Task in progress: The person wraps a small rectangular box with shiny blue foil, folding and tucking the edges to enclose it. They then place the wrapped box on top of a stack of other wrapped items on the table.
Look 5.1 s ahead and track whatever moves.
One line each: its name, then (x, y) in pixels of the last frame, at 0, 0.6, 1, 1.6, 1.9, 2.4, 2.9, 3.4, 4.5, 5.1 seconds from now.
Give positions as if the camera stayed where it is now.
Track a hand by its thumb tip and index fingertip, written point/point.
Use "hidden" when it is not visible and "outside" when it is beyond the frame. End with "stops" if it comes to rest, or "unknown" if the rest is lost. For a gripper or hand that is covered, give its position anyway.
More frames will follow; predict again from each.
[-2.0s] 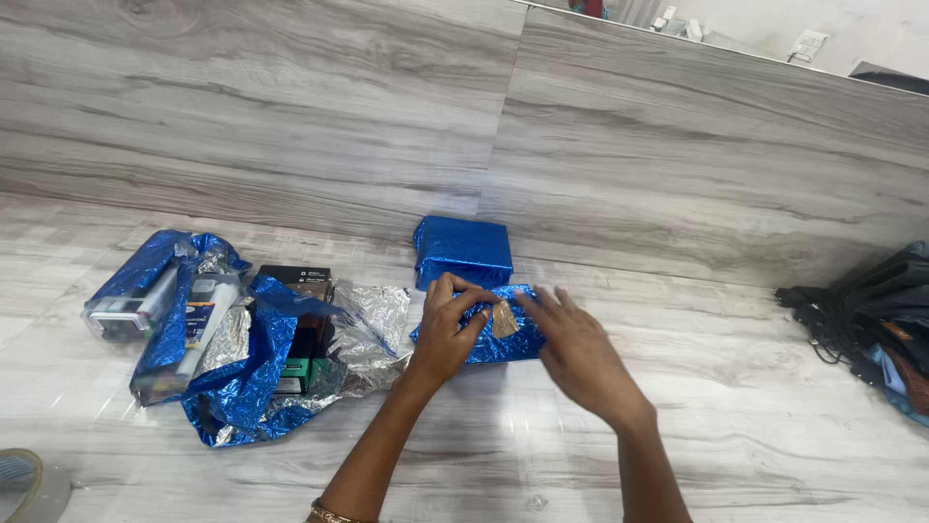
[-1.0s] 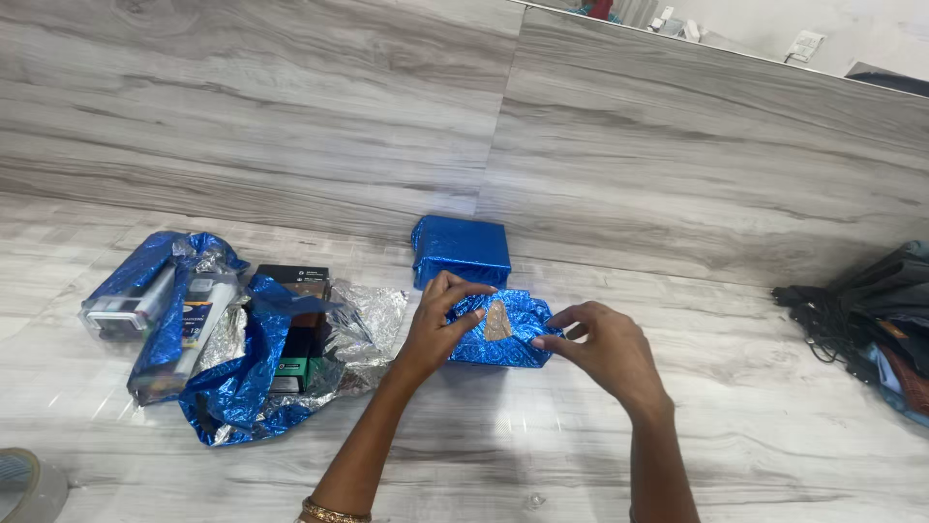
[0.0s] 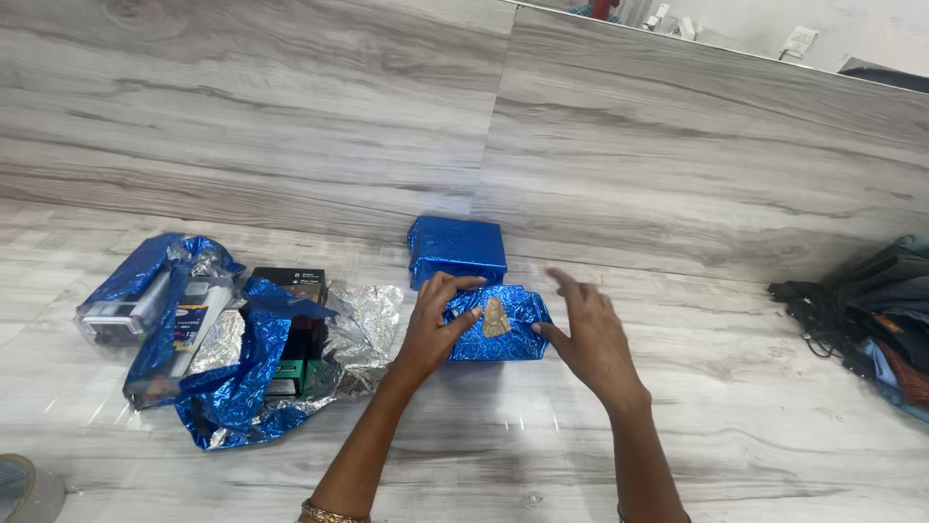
blue foil-wrapped box with brown tape: (493, 324) (486, 314) (467, 283) (462, 281) (474, 271) (483, 232) (463, 221) stops
black and green Cashify box: (289, 330) (289, 330) (289, 330) (289, 330) (289, 330) (289, 330) (289, 330) (289, 330) (289, 330) (341, 341)
blue and silver foil sheet: (292, 372) (292, 372) (292, 372) (292, 372) (292, 372) (292, 372) (292, 372) (292, 372) (316, 379) (369, 387)
left hand: (480, 315)/(482, 286) (471, 360)/(438, 260) (434, 277)/(397, 269) (421, 283)/(434, 295) (436, 284)/(442, 294) (394, 249)/(440, 266) (397, 237)/(422, 263) (411, 245)/(415, 251) (435, 416)/(411, 376) (446, 419)/(445, 378)
right hand: (537, 330)/(555, 274) (529, 305)/(525, 278) (574, 278)/(571, 246) (496, 314)/(530, 269) (506, 300)/(535, 266) (524, 250)/(533, 232) (504, 224)/(513, 210) (503, 222)/(514, 209) (420, 360)/(435, 327) (473, 374)/(486, 334)

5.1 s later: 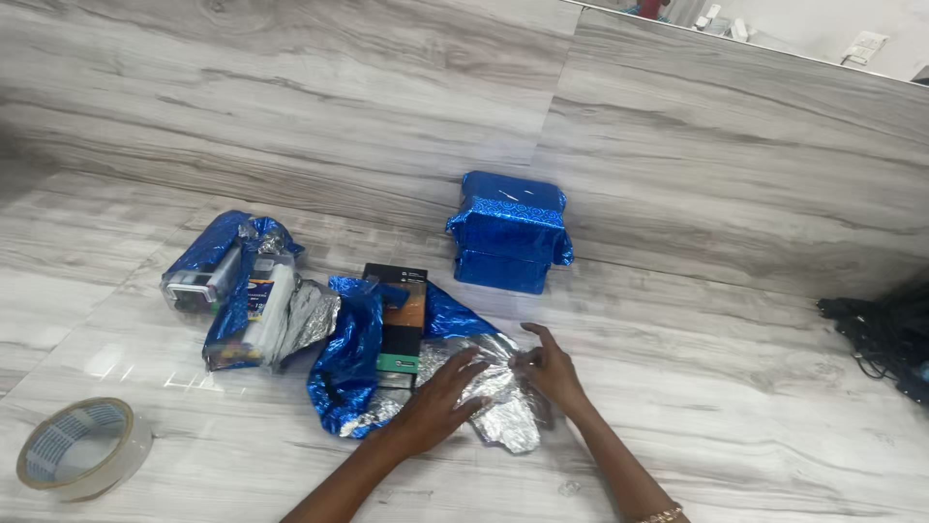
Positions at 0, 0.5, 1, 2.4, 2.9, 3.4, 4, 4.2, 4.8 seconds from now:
black and green Cashify box: (392, 321) (437, 332) (453, 334) (481, 347) (479, 347) (478, 342) (455, 356) stops
blue and silver foil sheet: (424, 363) (469, 367) (468, 364) (447, 373) stops
left hand: (485, 403)/(484, 365) (419, 352)/(427, 330) (409, 410)/(403, 338) (385, 365)/(375, 319) (403, 387)/(383, 342) (410, 401)/(385, 338) (404, 405)/(389, 341) (372, 374)/(377, 326) (408, 421)/(419, 375)
right hand: (510, 363)/(524, 326) (568, 379)/(569, 344) (602, 354)/(607, 333) (490, 416)/(490, 365) (476, 419)/(485, 360) (498, 392)/(492, 361) (491, 396)/(488, 380) (501, 387)/(502, 358) (475, 424)/(471, 380)

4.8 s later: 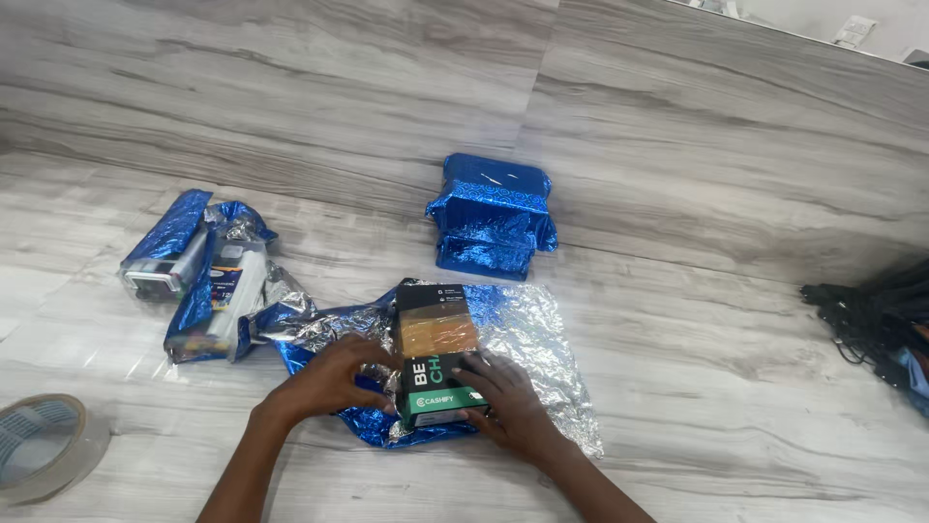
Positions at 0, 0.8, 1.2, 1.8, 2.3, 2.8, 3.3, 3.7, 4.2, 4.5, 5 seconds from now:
black and green Cashify box: (438, 352) (442, 342) (444, 348) (446, 355) (446, 355) (446, 355) (448, 356) (454, 363) (456, 355) (446, 348) (451, 346)
blue and silver foil sheet: (436, 366) (444, 364) (443, 368) (442, 371) (446, 375) (447, 374) (444, 374) (444, 377) (456, 371) (461, 362) (474, 363)
left hand: (392, 414)/(403, 367) (341, 404)/(344, 397) (373, 392)/(385, 370) (356, 335)/(335, 298) (352, 344)/(335, 313) (351, 375)/(334, 310) (299, 317)/(298, 300) (285, 312)/(281, 311) (313, 275)/(306, 270) (342, 239)/(327, 214) (509, 423)/(489, 358)
right hand: (461, 416)/(457, 372) (460, 418)/(451, 381) (464, 417)/(451, 386) (473, 401)/(478, 354) (558, 344)/(578, 318) (560, 348)/(594, 319) (573, 345)/(575, 346) (575, 343)/(583, 334) (586, 347)/(582, 336) (594, 340)/(587, 332) (574, 342)/(595, 315)

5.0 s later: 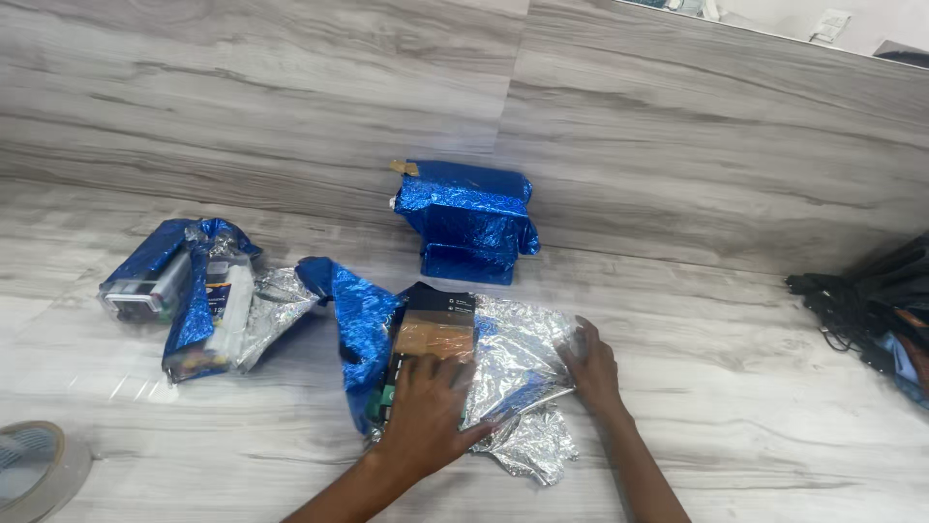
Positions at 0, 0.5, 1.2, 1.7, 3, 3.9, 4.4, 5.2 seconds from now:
black and green Cashify box: (431, 354) (414, 343) (410, 352) (411, 379) (425, 415) stops
blue and silver foil sheet: (457, 370) (447, 383) (433, 401) (417, 393) (414, 417) (416, 419) stops
clear plastic case with colorful label, partly in foil: (212, 312) (212, 312) (253, 305) (290, 310) (270, 288) (268, 285) (259, 285) (257, 284)
left hand: (493, 429)/(472, 364) (408, 416)/(419, 355) (376, 400)/(407, 336) (297, 307)/(302, 287) (337, 326)/(338, 304) (329, 324)/(335, 297) (344, 326)/(329, 297) (342, 324)/(327, 298)
right hand: (558, 345)/(578, 317) (550, 340)/(568, 316) (534, 464)/(529, 450) (489, 400)/(479, 381) (426, 330)/(433, 305) (421, 319)/(379, 279) (444, 368)/(426, 360) (362, 333)/(361, 321)

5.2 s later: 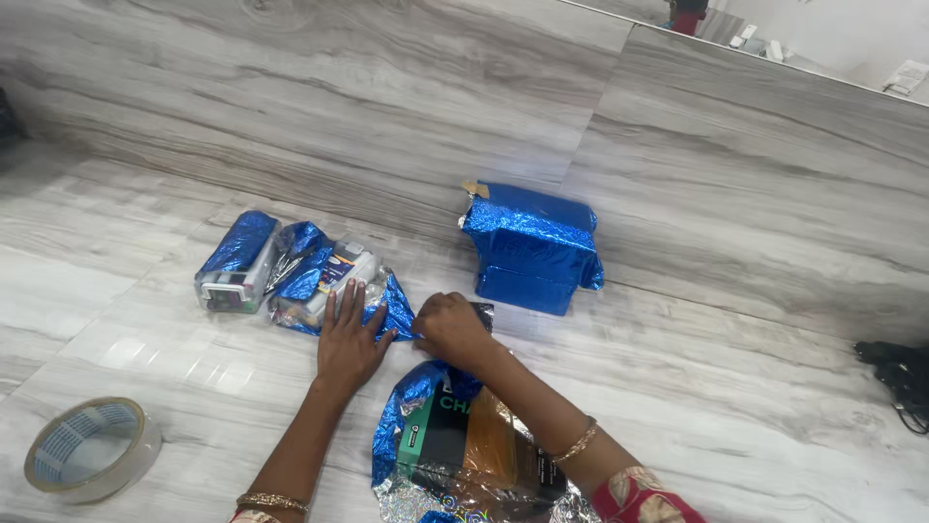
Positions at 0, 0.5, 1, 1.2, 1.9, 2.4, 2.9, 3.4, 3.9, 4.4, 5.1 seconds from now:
black and green Cashify box: (479, 440) (479, 440) (479, 440) (479, 440) (479, 440) (479, 440) (506, 420) (505, 406) (509, 418) (502, 421) (499, 411)
blue and silver foil sheet: (470, 440) (471, 440) (473, 441) (474, 442) (474, 437) (479, 436) (492, 403) (509, 412) (499, 424) (495, 412) (500, 415)
left hand: (395, 332)/(383, 304) (396, 330)/(383, 303) (396, 330)/(383, 303) (394, 329)/(379, 304) (406, 317)/(407, 300) (427, 334)/(424, 325) (383, 302)/(385, 291) (448, 360)/(446, 360) (443, 420)/(412, 442) (412, 456)/(431, 356) (413, 401)/(418, 329)
right hand: (418, 345)/(417, 332) (427, 338)/(429, 335) (434, 350)/(431, 345) (438, 357)/(435, 352) (544, 354)/(543, 318) (525, 361)/(530, 360) (588, 363)/(580, 364) (541, 416)/(534, 386) (528, 484)/(511, 388) (543, 487)/(512, 392) (542, 471)/(495, 397)

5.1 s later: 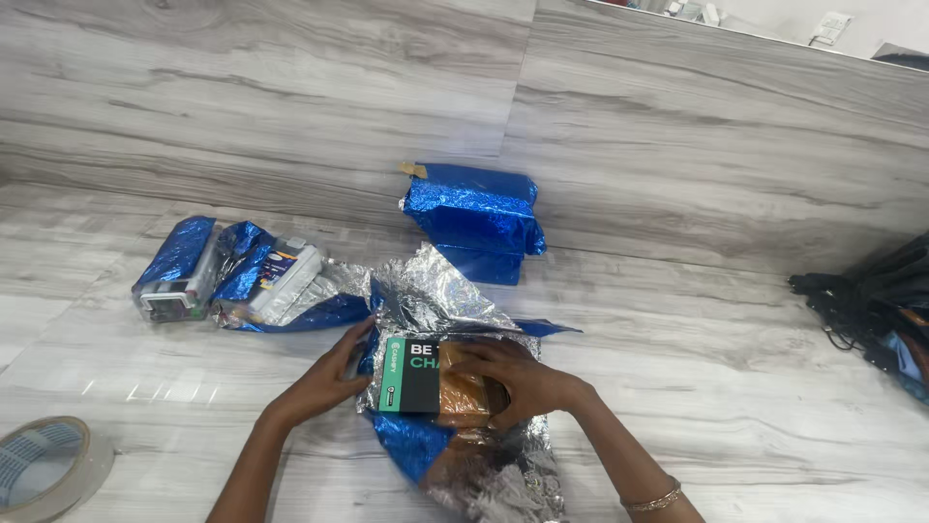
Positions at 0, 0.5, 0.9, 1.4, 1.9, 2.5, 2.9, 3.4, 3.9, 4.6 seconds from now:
blue and silver foil sheet: (457, 385) (455, 373) (453, 389) (454, 389) (454, 396) (456, 398) (456, 403) (454, 405) (460, 399) (460, 397)
left hand: (373, 385)/(371, 315) (362, 378)/(363, 316) (324, 351)/(336, 318) (362, 359)/(362, 337) (349, 362)/(342, 340) (331, 363)/(347, 360) (330, 352)/(343, 348) (365, 405)/(376, 409) (397, 352)/(417, 333) (399, 332)/(400, 323)
right hand: (501, 431)/(451, 369) (475, 406)/(442, 370) (482, 412)/(438, 388) (475, 414)/(437, 388) (466, 418)/(440, 376) (463, 415)/(438, 377) (490, 393)/(492, 353) (523, 371)/(512, 334) (493, 333)/(494, 267) outside/(530, 410)

